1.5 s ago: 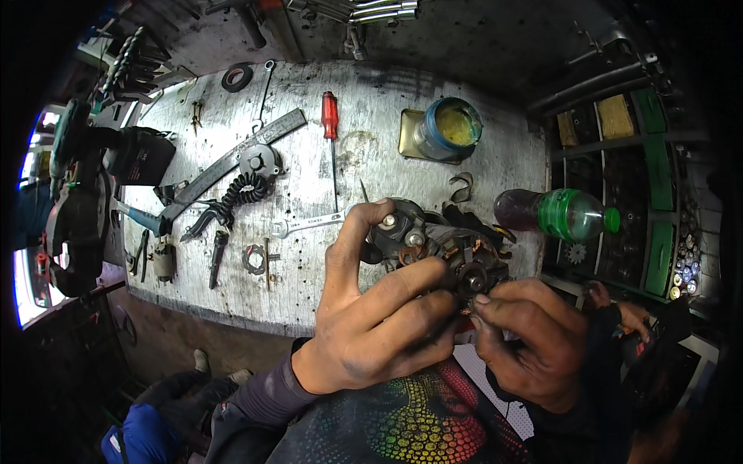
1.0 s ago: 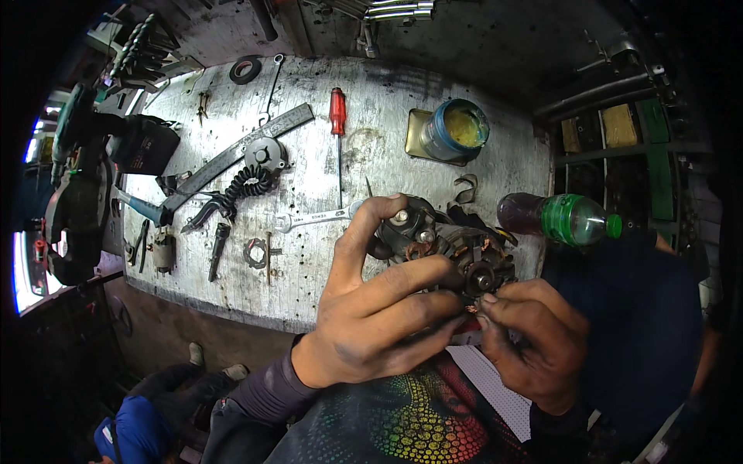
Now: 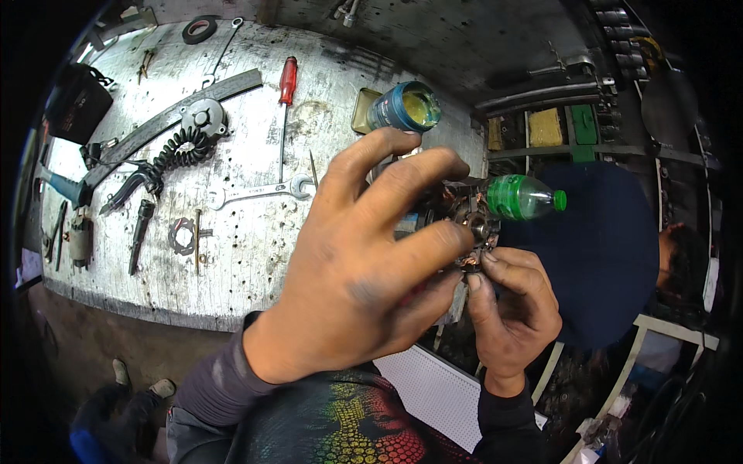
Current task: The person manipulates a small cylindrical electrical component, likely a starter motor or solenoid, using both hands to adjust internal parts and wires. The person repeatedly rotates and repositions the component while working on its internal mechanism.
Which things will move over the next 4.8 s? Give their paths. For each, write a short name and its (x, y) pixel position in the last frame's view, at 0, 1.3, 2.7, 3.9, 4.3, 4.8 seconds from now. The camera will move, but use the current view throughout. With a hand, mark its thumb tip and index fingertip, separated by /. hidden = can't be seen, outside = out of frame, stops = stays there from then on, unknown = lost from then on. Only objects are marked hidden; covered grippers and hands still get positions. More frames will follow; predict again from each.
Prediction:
starter motor: (457, 223) (406, 205) (392, 212) (382, 220) (397, 212) (418, 198)
left hand: (438, 271)/(458, 240) (431, 260)/(435, 247) (419, 261)/(428, 236) (431, 267)/(444, 224) (438, 260)/(440, 213) (445, 233)/(450, 190)
right hand: (471, 277)/(481, 260) (459, 274)/(473, 260) (453, 279)/(459, 250) (435, 285)/(444, 251) (470, 276)/(473, 171) (485, 254)/(464, 141)

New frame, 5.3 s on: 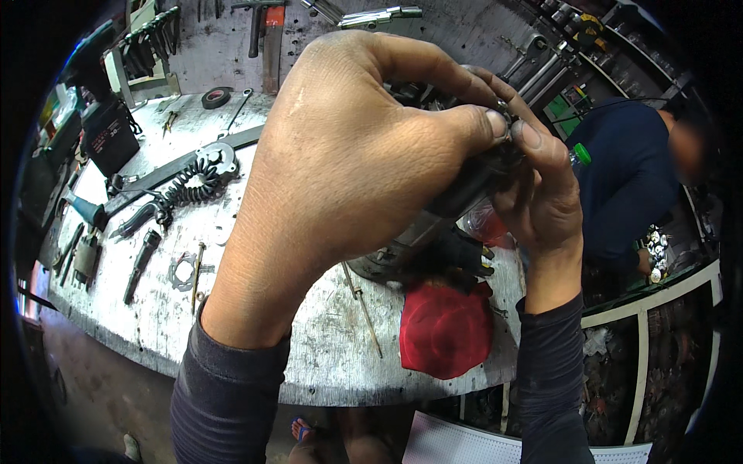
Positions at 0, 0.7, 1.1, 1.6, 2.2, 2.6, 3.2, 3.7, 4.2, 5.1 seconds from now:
starter motor: (441, 191) (422, 180) (418, 197) (418, 197) (418, 197) (418, 197) (418, 197) (418, 197) (418, 197) (425, 198)
left hand: (482, 124)/(467, 107) (372, 123)/(396, 91) (237, 462)/outside (166, 352)/(180, 364) (230, 276)/(224, 275) (224, 283)/(225, 278) (220, 287)/(221, 277) (207, 279)/(203, 267) (325, 185)/(319, 168) (433, 192)/(436, 125)
right hand: (535, 121)/(464, 79) (502, 144)/(440, 97) (472, 424)/(457, 434) (320, 366)/(322, 358) (241, 269)/(248, 261) (236, 280)/(243, 271) (230, 276)/(233, 264) (275, 313)/(271, 292) (458, 363)/(454, 341) (512, 163)/(506, 144)

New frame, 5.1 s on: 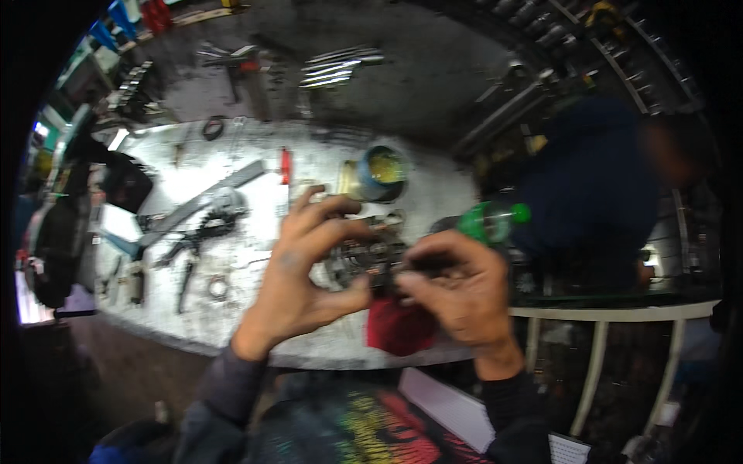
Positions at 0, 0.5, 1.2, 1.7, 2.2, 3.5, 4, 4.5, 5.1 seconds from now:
starter motor: (369, 258) (363, 243) (364, 245) (370, 241) (374, 242) (368, 247) stops
left hand: (357, 281)/(362, 236) (372, 303)/(374, 275) (385, 297)/(393, 234) (394, 294)/(400, 240) (400, 298)/(407, 241) (405, 298)/(410, 245) (408, 295)/(411, 253) (401, 282)/(412, 258) (397, 283)/(410, 261)
right hand: (401, 275)/(404, 258) (397, 284)/(397, 265) (396, 276)/(397, 261) (402, 281)/(402, 264) (407, 282)/(407, 263) (410, 290)/(404, 275) (411, 284)/(411, 278) (419, 288)/(417, 281) (422, 295)/(427, 290)

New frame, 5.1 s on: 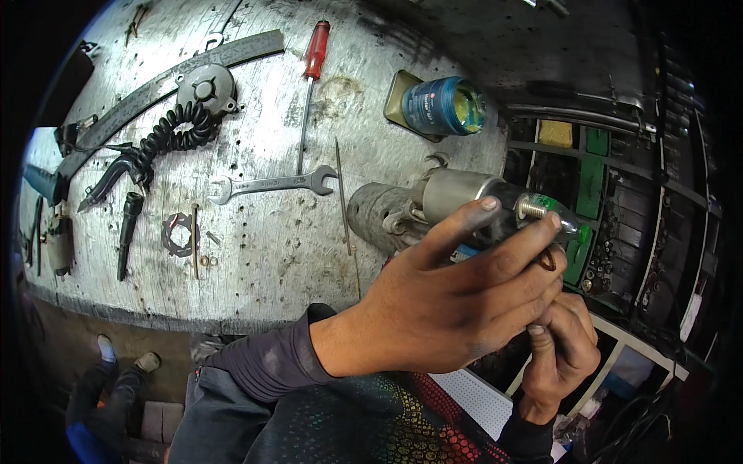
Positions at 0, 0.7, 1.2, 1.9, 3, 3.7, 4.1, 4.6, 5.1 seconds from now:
starter motor: (450, 218) (452, 216) (449, 217) (482, 268) (484, 233) (488, 237) (490, 237) (471, 243) (467, 217)
long thin through bolt: hidden hidden hidden hidden (550, 289) (551, 320) (551, 314) (545, 285) (545, 256)
left hand: (518, 305)/(536, 282) (515, 305)/(535, 276) (511, 314)/(533, 284) (483, 298)/(521, 254) (470, 295)/(506, 258) (481, 309)/(524, 259) (478, 306)/(525, 255) (478, 287)/(521, 239) (472, 272)/(509, 221)
right hand: (525, 314)/(531, 310) (530, 309)/(535, 310) (523, 307)/(553, 298) (396, 278)/(394, 268) (538, 302)/(540, 282) (527, 317)/(547, 298) (528, 313)/(546, 295) (538, 285)/(539, 270) (537, 263)/(533, 242)

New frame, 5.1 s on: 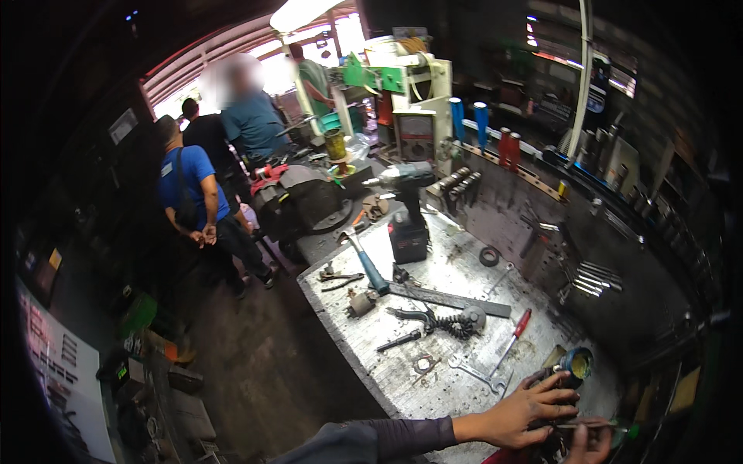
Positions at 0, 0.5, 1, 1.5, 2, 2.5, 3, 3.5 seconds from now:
starter motor: (548, 400) (546, 382) (552, 410) (552, 410) (561, 403) (560, 400) (555, 400) (558, 394)
long thin through bolt: (584, 425) (578, 437) (572, 450) (565, 463) hidden hidden hidden hidden
left hand: (541, 432)/(570, 408) (560, 437)/(579, 402) (540, 439)/(573, 407) (531, 433)/(585, 392) (524, 434)/(566, 408) (541, 434)/(567, 408) (542, 438)/(566, 407) (548, 436)/(565, 413)
right hand: (578, 428)/(581, 421) (478, 453)/(481, 447) outside/(467, 458) outside (539, 436)/(553, 428) (552, 432)/(559, 422) (557, 432)/(562, 417) (561, 429)/(563, 422)

